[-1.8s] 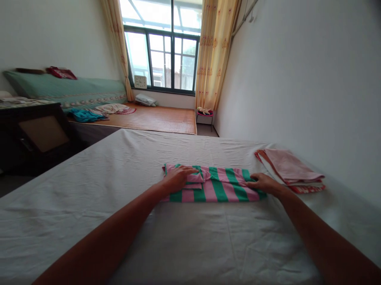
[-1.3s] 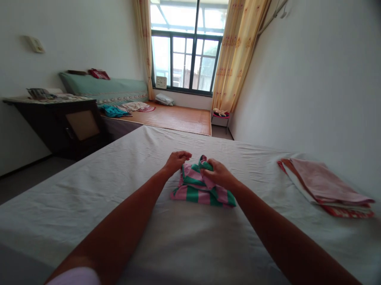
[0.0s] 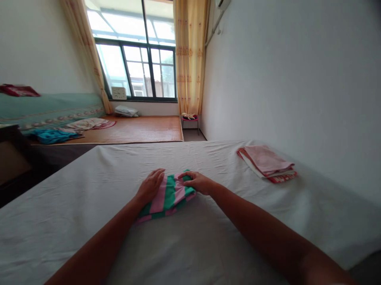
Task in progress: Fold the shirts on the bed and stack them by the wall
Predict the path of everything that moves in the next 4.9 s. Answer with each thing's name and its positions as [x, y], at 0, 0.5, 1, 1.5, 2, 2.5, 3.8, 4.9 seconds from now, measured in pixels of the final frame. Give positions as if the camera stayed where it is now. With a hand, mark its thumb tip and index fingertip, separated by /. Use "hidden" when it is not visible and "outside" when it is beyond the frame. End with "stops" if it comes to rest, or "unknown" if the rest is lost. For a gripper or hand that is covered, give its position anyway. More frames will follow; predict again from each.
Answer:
green and pink striped shirt: [168, 196] [256, 133] [259, 154] [264, 155] [265, 156] [241, 148] [90, 210] [16, 223]
light pink shirt: [268, 159] [268, 159] [268, 159] [268, 159] [274, 170] [249, 164] [106, 204] [65, 233]
white cartoon print T-shirt: [257, 169] [257, 169] [257, 169] [257, 169] [257, 169] [244, 170] [109, 190] [103, 196]
red shirt with white lettering: [280, 178] [280, 178] [280, 178] [280, 178] [278, 175] [256, 172] [112, 183] [101, 177]
left hand: [163, 175]/[166, 171] [161, 176]/[161, 172] [164, 178]/[163, 174] [165, 180]/[164, 174] [164, 180]/[164, 175] [166, 177]/[168, 174] [96, 203]/[100, 207] [25, 205]/[31, 204]
right hand: [182, 183]/[178, 177] [268, 145]/[267, 138] [274, 149]/[271, 142] [285, 160]/[285, 161] [279, 160]/[278, 164] [255, 149]/[251, 143] [103, 178]/[108, 176] [121, 174]/[122, 175]

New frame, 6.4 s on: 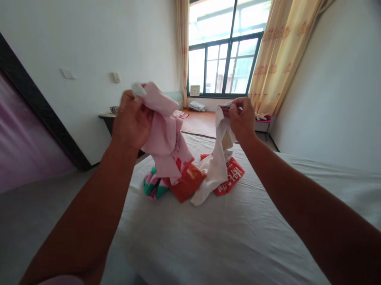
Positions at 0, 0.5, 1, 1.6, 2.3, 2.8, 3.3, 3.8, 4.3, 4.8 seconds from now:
light pink shirt: [164, 135] [169, 145] [154, 151] [160, 168] [167, 173] [175, 177] [174, 179] [176, 176] [169, 169] [182, 152]
white cartoon print T-shirt: [217, 161] [206, 183] stops
burnt orange shirt: [187, 182] [181, 184] [189, 169] [192, 150] [199, 170] stops
red shirt with white lettering: [229, 176] [229, 176] [229, 176] [229, 176] [229, 176] [231, 166] [229, 158] [226, 148] [215, 174] [225, 177]
left hand: [139, 98]/[135, 95] [153, 125]/[151, 126] [140, 122]/[138, 125] [160, 142]/[160, 142] [165, 152]/[166, 154] [177, 156]/[180, 157] [193, 161]/[196, 161] [178, 152]/[180, 146] [167, 147]/[172, 145] [159, 134]/[161, 137]
right hand: [233, 104]/[231, 101] [191, 174]/[190, 171] [197, 156]/[196, 155] [208, 113]/[208, 113] [221, 149]/[223, 152] [241, 150]/[242, 152] unknown

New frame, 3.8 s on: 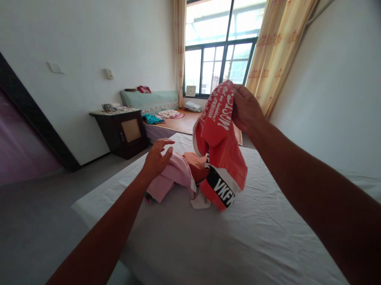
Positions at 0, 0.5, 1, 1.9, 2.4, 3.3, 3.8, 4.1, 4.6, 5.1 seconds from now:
green and pink striped shirt: [147, 185] [147, 185] [147, 185] [169, 185] [168, 177] [165, 162] [159, 164] [166, 152] stops
light pink shirt: [171, 174] [164, 166] [178, 150] [187, 180] [209, 185] [221, 192] [201, 167] [200, 172] stops
white cartoon print T-shirt: [200, 200] [200, 200] [200, 200] [210, 164] [214, 147] [258, 158] [299, 183] [309, 197] [314, 199] [297, 199]
burnt orange shirt: [195, 165] [195, 165] [195, 165] [201, 158] [203, 156] [200, 169] [188, 148] [171, 162] [174, 163] [174, 163]
red shirt with white lettering: [220, 146] [209, 172] [219, 175] [211, 188] [181, 163] [180, 225] [197, 189] [202, 189] [199, 186] [199, 186]
left hand: [173, 150]/[175, 145] [163, 145]/[167, 144] [154, 132]/[157, 135] [186, 162]/[186, 154] [163, 161]/[163, 163] [196, 191]/[204, 179] [190, 157]/[198, 155] [206, 160]/[208, 158] [246, 180]/[250, 180] [229, 166]/[229, 164]
right hand: [223, 99]/[220, 98] [200, 152]/[198, 154] [214, 130]/[219, 135] [203, 159]/[200, 150] [226, 168]/[225, 169] [301, 119]/[293, 125] [346, 150]/[340, 151] outside outside [363, 205]/[358, 200]

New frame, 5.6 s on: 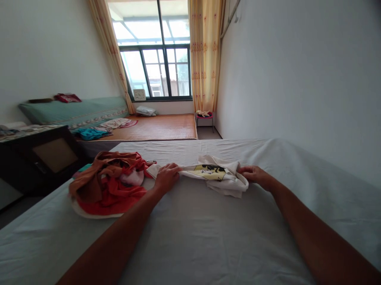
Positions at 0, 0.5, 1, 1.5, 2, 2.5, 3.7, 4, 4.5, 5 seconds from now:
white cartoon print T-shirt: [213, 175] [199, 188] [223, 171] [226, 171] [226, 171] [222, 197] [218, 184] [218, 186] [220, 189] [217, 196]
left hand: [177, 172]/[183, 170] [169, 168]/[175, 164] [193, 178]/[197, 177] [217, 181]/[222, 179] [217, 180]/[222, 167] [181, 227]/[190, 222] [177, 131]/[174, 128] [185, 187]/[191, 184] [181, 207]/[188, 201] [161, 225]/[169, 227]
right hand: [241, 176]/[238, 174] [223, 185]/[220, 176] [269, 162]/[271, 160] [264, 164]/[271, 155] [265, 160]/[262, 157] unknown

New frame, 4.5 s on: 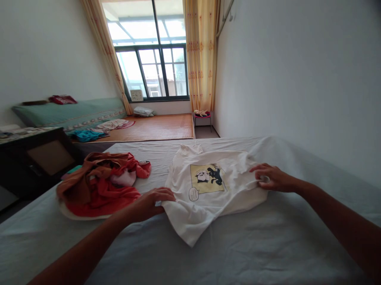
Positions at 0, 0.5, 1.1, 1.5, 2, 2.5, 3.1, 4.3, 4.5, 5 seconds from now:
white cartoon print T-shirt: [210, 188] [204, 195] [208, 183] [209, 187] [211, 189] [210, 187] [211, 182] [213, 176] stops
left hand: [169, 208]/[176, 201] [143, 226]/[153, 228] [161, 180]/[161, 174] [156, 209]/[163, 202] [156, 195]/[158, 187] [169, 166]/[167, 160] [177, 146]/[178, 144] [170, 174]/[169, 167] [169, 173]/[170, 168] [170, 170]/[171, 162]
right hand: [258, 184]/[260, 183] [298, 218]/[293, 209] [256, 171]/[254, 166] [269, 188]/[266, 191] [267, 174]/[268, 178] [242, 158]/[247, 152] [240, 146]/[241, 146] [196, 171]/[198, 163] [200, 169]/[198, 165] [197, 168]/[197, 168]

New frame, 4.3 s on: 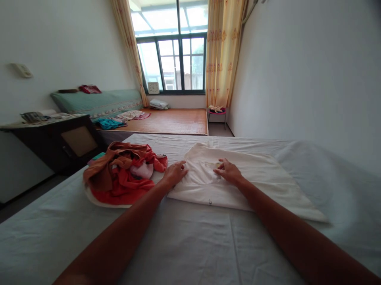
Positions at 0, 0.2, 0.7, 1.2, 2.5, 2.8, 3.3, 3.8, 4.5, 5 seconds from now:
white cartoon print T-shirt: [235, 179] [236, 178] [235, 179] [232, 180] [235, 180] [235, 180] [233, 182] [233, 184] [242, 184] [240, 185]
left hand: [187, 171]/[187, 163] [186, 170]/[188, 164] [188, 167]/[189, 158] [178, 169]/[185, 167] [201, 184]/[200, 172] [201, 184]/[200, 173] [198, 147]/[195, 147] [204, 144]/[202, 143] [198, 161]/[196, 162] [194, 169]/[195, 169]
right hand: [215, 171]/[217, 162] [219, 169]/[217, 165] [218, 168]/[217, 168] [225, 175]/[218, 179] [261, 164]/[265, 160] [236, 167]/[232, 161] [268, 155]/[273, 150] [266, 154]/[269, 151] [289, 170]/[293, 169] [292, 175]/[288, 174]

